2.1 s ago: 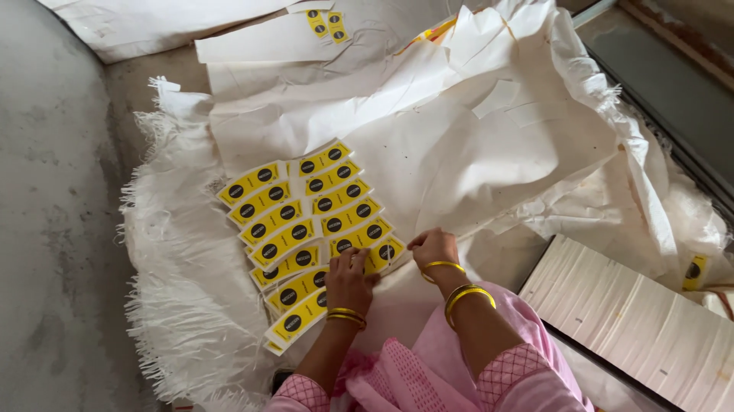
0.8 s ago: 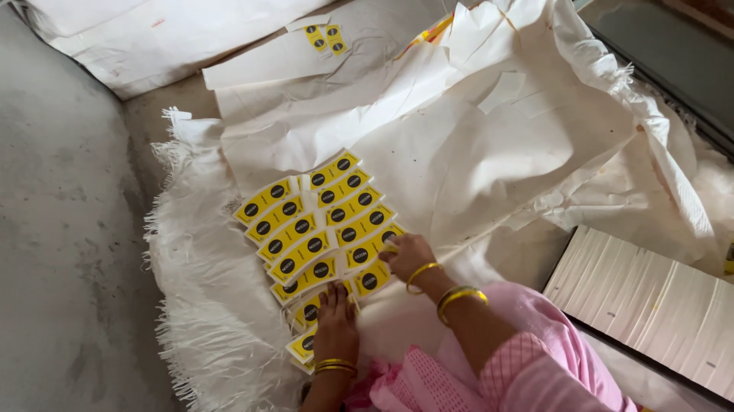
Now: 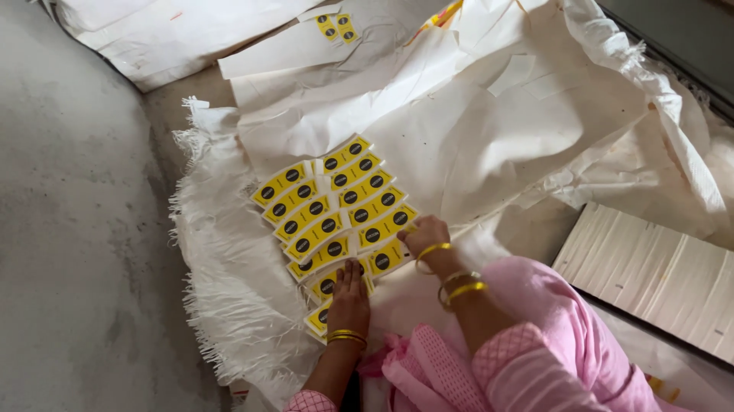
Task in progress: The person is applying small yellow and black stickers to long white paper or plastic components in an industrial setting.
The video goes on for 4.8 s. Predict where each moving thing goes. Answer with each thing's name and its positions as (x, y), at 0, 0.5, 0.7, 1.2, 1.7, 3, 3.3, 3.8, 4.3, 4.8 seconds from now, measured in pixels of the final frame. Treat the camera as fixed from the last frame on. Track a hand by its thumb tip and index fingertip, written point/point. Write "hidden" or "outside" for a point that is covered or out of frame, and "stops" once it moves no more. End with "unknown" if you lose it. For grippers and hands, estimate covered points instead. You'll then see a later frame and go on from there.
small stack of yellow and black labels: (390, 256) (386, 247) (385, 245) (393, 246) (593, 312) (524, 332) (537, 348) (552, 355) (476, 301) (529, 334)
left hand: (361, 283)/(354, 263) (358, 285)/(348, 263) (358, 283)/(349, 261) (357, 284)/(348, 261) (348, 294)/(347, 269) (490, 336)/(488, 289) (538, 345)/(515, 286) (507, 331)/(521, 320) (429, 333)/(433, 321) (491, 324)/(506, 296)
right hand: (398, 233)/(409, 233) (375, 253)/(383, 248) (377, 240)/(382, 243) (392, 241)/(396, 244) (574, 323)/(580, 305) (528, 343)/(537, 324) (535, 355)/(540, 324) outside/(693, 384) (718, 341)/(634, 292) (627, 339)/(541, 289)

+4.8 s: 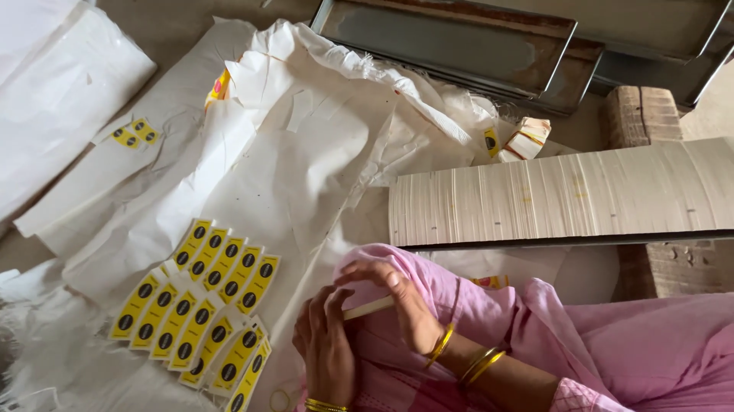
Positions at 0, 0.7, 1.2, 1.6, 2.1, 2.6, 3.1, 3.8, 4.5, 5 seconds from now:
small stack of yellow and black labels: (361, 310) (389, 312) (387, 312) (398, 292) outside outside outside outside outside outside
left hand: (344, 318)/(345, 289) (348, 318)/(348, 300) (335, 328)/(307, 295) (371, 296)/(372, 282) (634, 163)/(645, 112) outside outside outside outside outside
right hand: (396, 276)/(347, 272) (360, 323)/(357, 295) (368, 325)/(357, 297) (425, 306)/(423, 300) outside outside outside outside outside outside

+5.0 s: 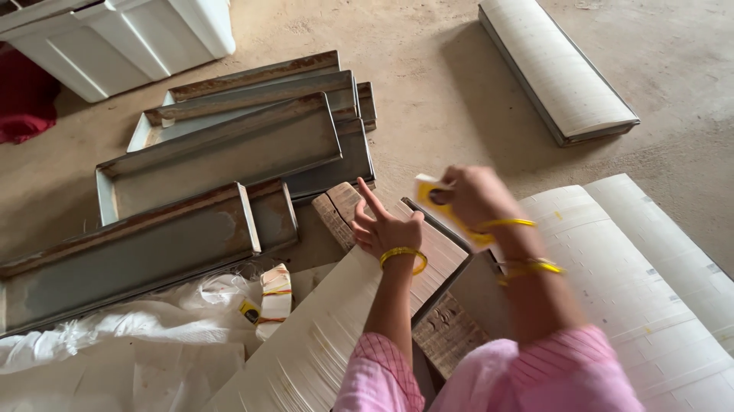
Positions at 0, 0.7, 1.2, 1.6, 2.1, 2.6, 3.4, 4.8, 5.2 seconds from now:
small stack of yellow and black labels: (453, 211) (515, 408) (519, 411) (500, 361) (439, 206) (439, 213) (432, 210) hidden hidden
metal tray packed with upright labels: (333, 332) (333, 332) (333, 332) (333, 332) (333, 332) (333, 332) (333, 332) (293, 369) (261, 407)
left hand: (421, 209)/(357, 181) (490, 409)/(469, 348) (494, 411)/(488, 379) (459, 329)/(458, 302) (424, 203)/(372, 175) (424, 198)/(357, 174) (415, 203)/(356, 172) outside (134, 410)/outside
right hand: (435, 195)/(443, 188) outside/(521, 393) outside/(526, 396) (506, 361)/(490, 336) (432, 196)/(436, 189) (425, 202)/(436, 196) (430, 208)/(433, 206) (407, 232)/(429, 253) (401, 288)/(410, 285)

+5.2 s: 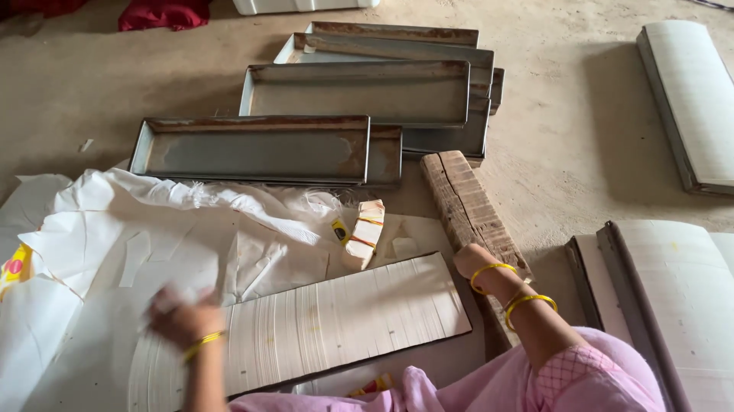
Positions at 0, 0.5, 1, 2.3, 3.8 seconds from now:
metal tray packed with upright labels: (304, 332) (291, 319) (282, 328) (321, 326) (289, 327)
rubber-banded bundle of paper: (365, 233) (365, 233) (365, 233) (430, 250) (383, 234)
left hand: (207, 292)/(169, 287) (453, 304)/(432, 263) (456, 306)/(428, 259) (448, 268)/(444, 233) (351, 291)/(349, 282)
right hand: (457, 275)/(465, 275) (462, 266)/(464, 262) (459, 252)/(460, 250) (481, 187)/(476, 183) (448, 306)/(458, 294)

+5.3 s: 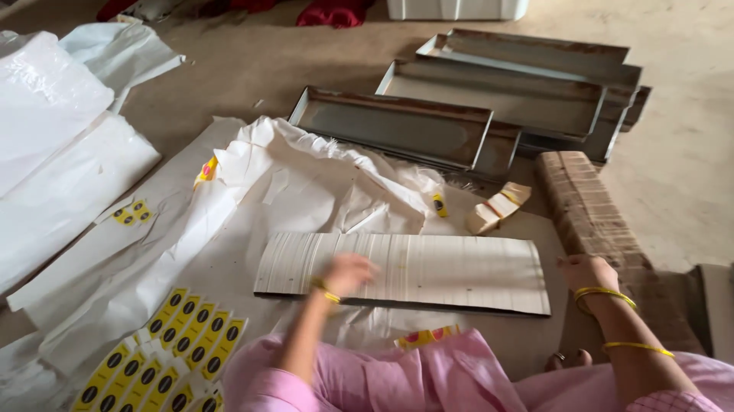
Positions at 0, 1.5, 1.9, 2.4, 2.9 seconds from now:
metal tray packed with upright labels: (401, 272) (430, 273) (458, 252) stops
rubber-banded bundle of paper: (499, 207) (499, 207) (508, 201) (299, 245) (312, 244)
left hand: (367, 273)/(374, 273) (300, 262)/(278, 256) (522, 218)/(521, 181) (314, 232)/(304, 205) (314, 242)/(300, 214)
right hand: (551, 259)/(564, 260) (545, 283)/(593, 263) (589, 237)/(624, 215) (600, 240)/(612, 229) unknown

